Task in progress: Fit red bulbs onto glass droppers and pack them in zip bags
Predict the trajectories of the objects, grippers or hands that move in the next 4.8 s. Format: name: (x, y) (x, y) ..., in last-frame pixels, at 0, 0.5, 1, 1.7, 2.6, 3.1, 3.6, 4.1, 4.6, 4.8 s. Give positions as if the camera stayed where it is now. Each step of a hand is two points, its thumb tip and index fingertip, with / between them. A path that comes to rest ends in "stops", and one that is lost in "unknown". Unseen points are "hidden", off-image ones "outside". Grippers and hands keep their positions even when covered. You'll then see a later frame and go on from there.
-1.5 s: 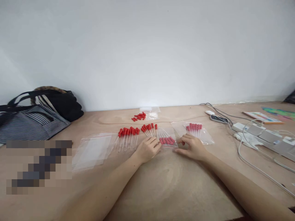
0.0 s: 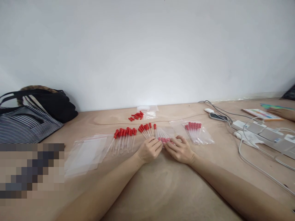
zip bag filled with red-bulb droppers: (165, 136) (165, 136) (165, 136) (165, 136) (165, 136) (171, 141) (197, 129) (196, 131) (194, 134) (194, 134)
empty clear zip bag: (179, 128) (179, 128) (179, 128) (179, 128) (179, 128) (179, 128) (179, 129) (173, 148) (145, 169) (145, 166)
left hand: (163, 146)/(162, 147) (160, 144)/(159, 145) (162, 145)/(163, 146) (162, 144)/(163, 145) (160, 142)/(160, 143) (159, 143)/(163, 142) (188, 146)/(183, 134) (175, 182)/(176, 160) (135, 167)/(139, 167) (155, 176)/(153, 155)
right hand: (168, 147)/(165, 146) (168, 145)/(166, 144) (167, 147)/(164, 147) (172, 145)/(169, 145) (177, 143)/(175, 143) (170, 144)/(165, 137) (195, 125)/(198, 124) (193, 128)/(199, 122) (164, 138)/(162, 139) (155, 131)/(156, 130)

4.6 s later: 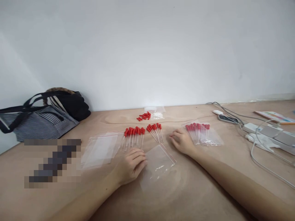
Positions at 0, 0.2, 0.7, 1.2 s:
empty clear zip bag: (156, 163) (155, 162) (146, 168) (147, 165)
glass dropper with red bulb: (161, 131) (161, 131) (167, 130) (177, 130)
left hand: (146, 162)/(149, 162) (164, 172)/(162, 153) (158, 189)/(159, 153) (163, 184)/(159, 149)
right hand: (172, 138)/(169, 138) (163, 130)/(163, 130) (161, 126)/(163, 125) (167, 163)/(165, 163)

